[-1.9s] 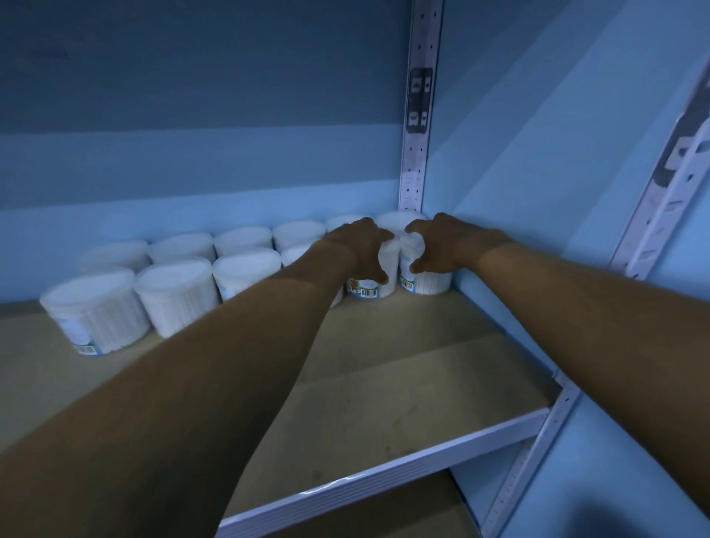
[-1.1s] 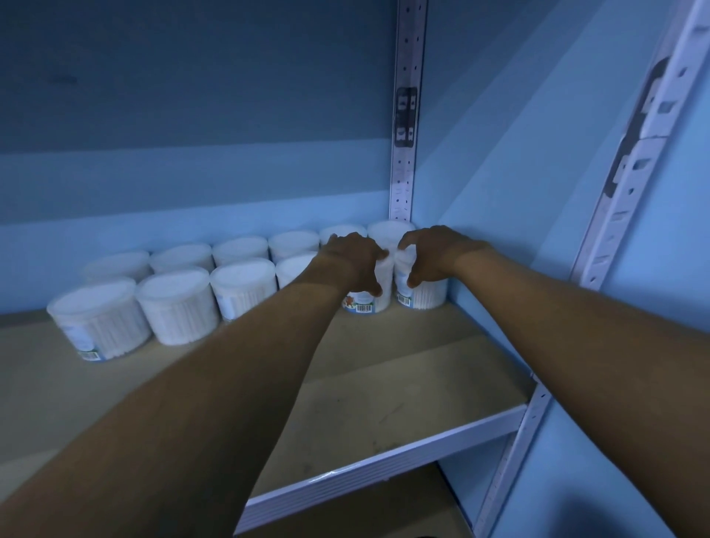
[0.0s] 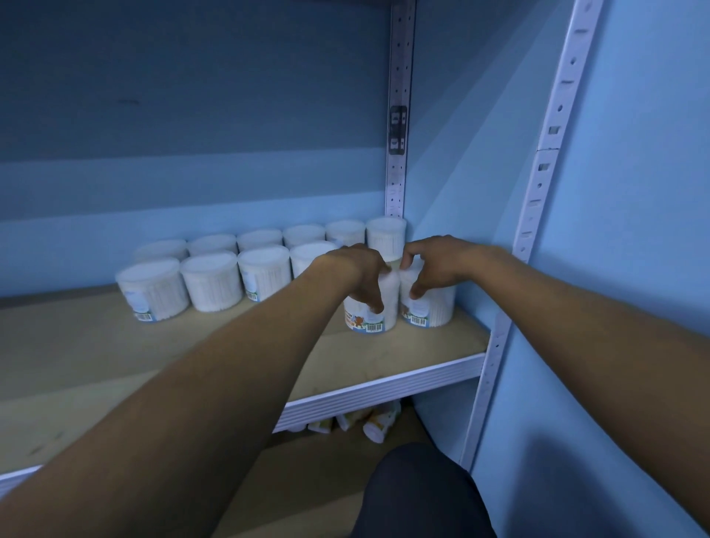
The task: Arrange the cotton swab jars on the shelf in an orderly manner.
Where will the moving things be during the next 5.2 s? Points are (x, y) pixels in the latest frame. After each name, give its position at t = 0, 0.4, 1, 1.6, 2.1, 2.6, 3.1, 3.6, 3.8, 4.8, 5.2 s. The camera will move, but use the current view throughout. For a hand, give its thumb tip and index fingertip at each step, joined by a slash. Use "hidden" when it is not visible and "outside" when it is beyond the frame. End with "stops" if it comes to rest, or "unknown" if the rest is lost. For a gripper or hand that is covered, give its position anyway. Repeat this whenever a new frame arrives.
cotton swab jar: (428, 297) (437, 310) (451, 323) (448, 322) (449, 321) (448, 319) (453, 321) stops
cotton swab jar: (372, 303) (377, 315) (383, 325) (382, 326) (385, 328) stops
left hand: (382, 306)/(387, 264) (389, 320)/(389, 278) (386, 333)/(396, 275) (399, 333)/(379, 289) (421, 327)/(372, 289) (403, 321)/(384, 287) (420, 320)/(381, 290) (416, 328)/(386, 289) (416, 330)/(384, 297) (427, 325)/(379, 288) (426, 326)/(377, 288)
right hand: (409, 295)/(404, 267) (419, 306)/(412, 277) (420, 317)/(421, 278) (424, 318)/(431, 275) (439, 317)/(415, 278) (422, 312)/(427, 272) (440, 312)/(418, 284) (430, 310)/(430, 267) (440, 317)/(436, 280) (455, 318)/(424, 285) (455, 318)/(422, 284)

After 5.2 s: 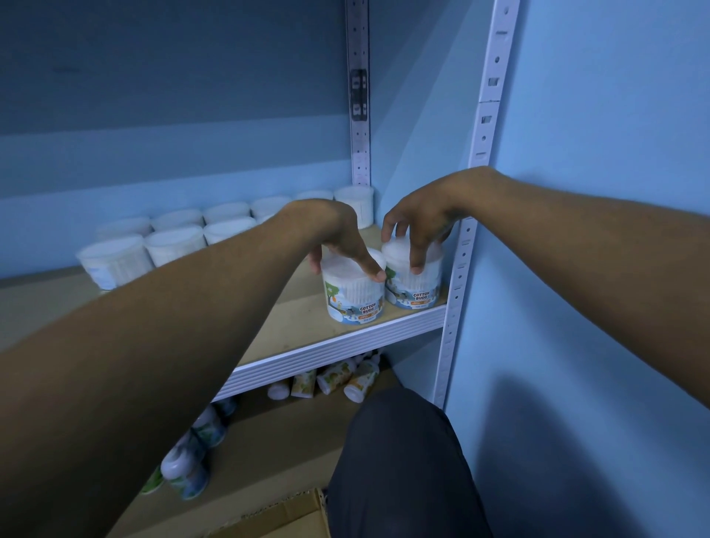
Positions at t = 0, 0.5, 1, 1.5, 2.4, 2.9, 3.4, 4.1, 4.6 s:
cotton swab jar: (413, 275) (413, 277) (396, 295) stops
cotton swab jar: hidden hidden (283, 240) (283, 240) (286, 244) (287, 246) (289, 259) (287, 278) (284, 283)
cotton swab jar: (230, 230) (230, 230) (230, 230) (230, 230) (221, 244) (220, 247) (215, 260) (204, 286) (197, 292)
left hand: (387, 280)/(342, 250) (386, 280)/(341, 254) (309, 249)/(284, 234) (222, 253)/(215, 218) (253, 234)/(244, 211) (250, 239)/(242, 220) (250, 250)/(245, 232) (237, 267)/(236, 253) (237, 283)/(232, 243)
right hand: (415, 272)/(385, 244) (415, 274)/(384, 245) (349, 246)/(338, 224) (284, 245)/(281, 215) (257, 246)/(259, 211) (267, 234)/(259, 217) (264, 245)/(263, 231) (262, 274)/(263, 242) (254, 280)/(260, 242)

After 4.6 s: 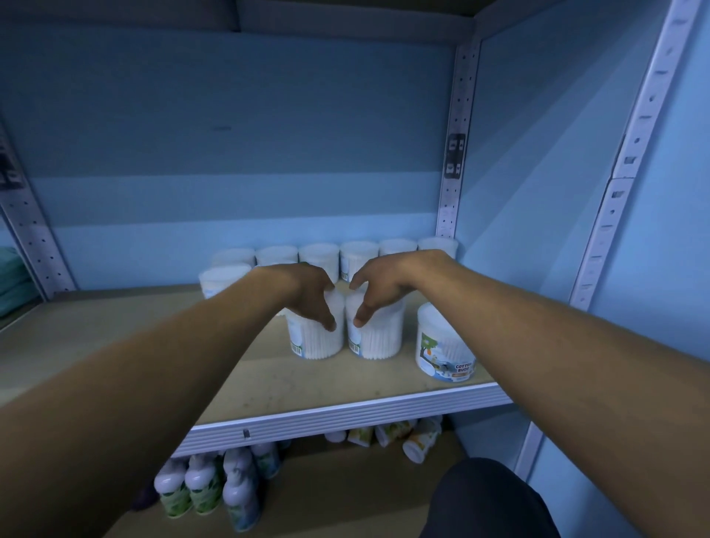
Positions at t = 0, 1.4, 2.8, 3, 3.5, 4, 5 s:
cotton swab jar: (376, 327) (380, 332) (379, 332) (381, 332) (380, 333) (381, 335) (387, 351)
cotton swab jar: (316, 329) (318, 338) (319, 343) (319, 344) (319, 343) (319, 343) (318, 356)
left hand: (337, 323)/(332, 283) (324, 334)/(330, 291) (340, 336)/(319, 305) (349, 333)/(315, 304) (340, 339)/(326, 313) (339, 341)/(327, 313) (342, 354)/(324, 332)
right hand: (355, 322)/(357, 285) (351, 322)/(362, 287) (369, 326)/(360, 294) (379, 329)/(355, 296) (359, 327)/(361, 292) (357, 328)/(361, 296) (366, 341)/(360, 312)

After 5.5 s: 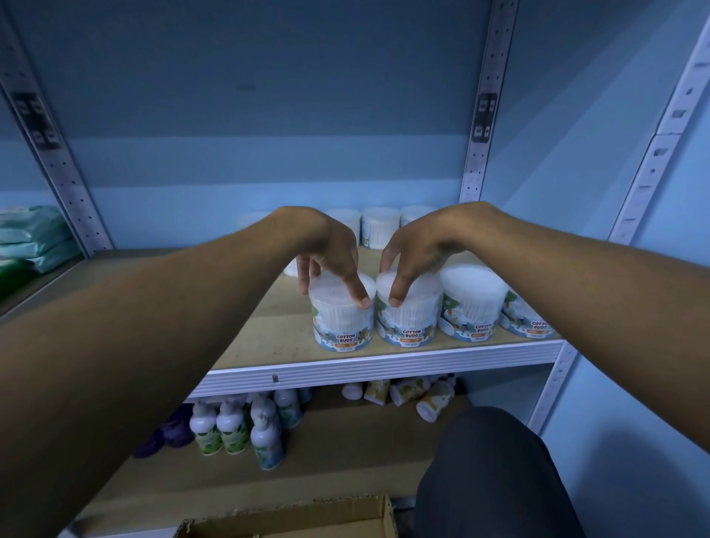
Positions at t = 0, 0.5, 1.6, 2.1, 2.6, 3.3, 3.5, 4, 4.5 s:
cotton swab jar: (407, 310) (387, 320) stops
cotton swab jar: (292, 267) (292, 267) (297, 253) (295, 258) (284, 280) (272, 314) stops
cotton swab jar: hidden (249, 258) (252, 256) (250, 261) (232, 286) (211, 318) (209, 317) (199, 320) (200, 319)
left hand: (368, 307)/(347, 288) (326, 269)/(310, 248) (266, 248)/(267, 223) (263, 253)/(265, 227) (246, 276)/(251, 245) (225, 307)/(234, 270) (218, 299)/(232, 269) (219, 309)/(219, 272) (215, 311)/(210, 280)
right hand: (389, 302)/(385, 275) (359, 262)/(359, 243) (274, 246)/(280, 221) (279, 248)/(280, 230) (262, 267)/(263, 243) (238, 300)/(243, 271) (245, 305)/(245, 264) (254, 316)/(237, 257) (237, 312)/(265, 281)

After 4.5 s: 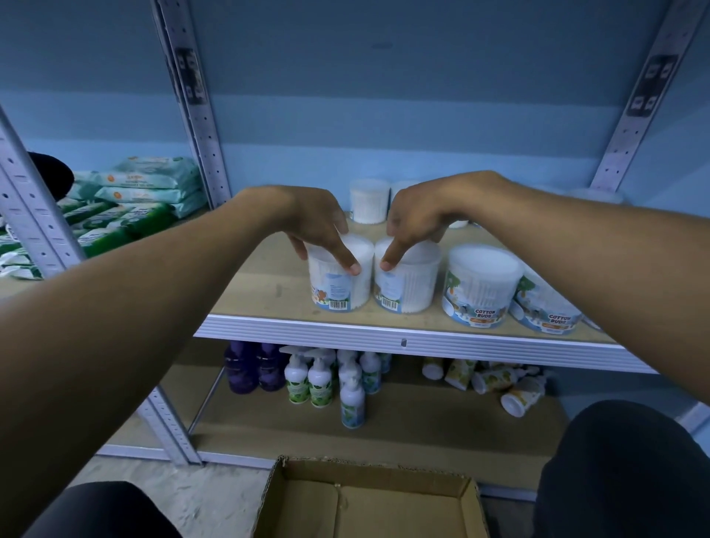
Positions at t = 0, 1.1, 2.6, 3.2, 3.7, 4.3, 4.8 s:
cotton swab jar: (406, 276) (407, 281) (411, 284) (412, 283) (421, 287) stops
cotton swab jar: (341, 274) (341, 278) (344, 279) (345, 279) (355, 287) stops
left hand: (361, 268)/(344, 238) (366, 269)/(339, 246) (370, 270)/(345, 248) (371, 270)/(345, 246) (438, 212)/(423, 194) (538, 213)/(526, 193) (552, 210)/(548, 177)
right hand: (381, 271)/(401, 245) (398, 274)/(388, 240) (401, 277)/(386, 242) (397, 275)/(385, 237) (490, 226)/(482, 198) (590, 221)/(591, 185) (569, 211)/(581, 172)

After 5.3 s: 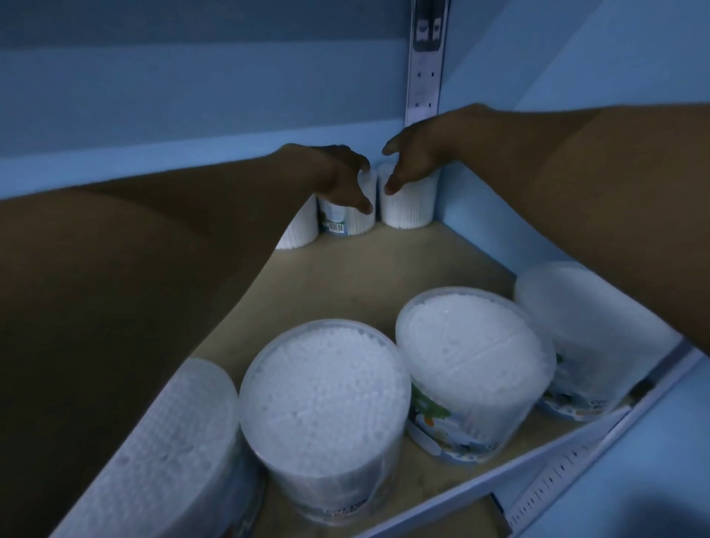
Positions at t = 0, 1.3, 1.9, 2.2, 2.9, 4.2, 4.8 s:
cotton swab jar: (408, 197) (424, 219) (442, 244) (447, 245) (445, 249) (452, 245) (452, 245)
cotton swab jar: (348, 207) (353, 223) (360, 251) (361, 257) (359, 258) (365, 263) (365, 265)
left hand: (374, 201)/(365, 158) (381, 207)/(369, 181) (383, 234)/(375, 201) (383, 242)/(376, 199) (373, 262)/(354, 215) (411, 244)/(348, 211) (404, 256)/(362, 219)
right hand: (384, 185)/(389, 140) (399, 202)/(389, 173) (421, 231)/(395, 197) (419, 242)/(397, 191) (420, 238)/(429, 197) (451, 245)/(410, 182) (442, 245)/(429, 194)

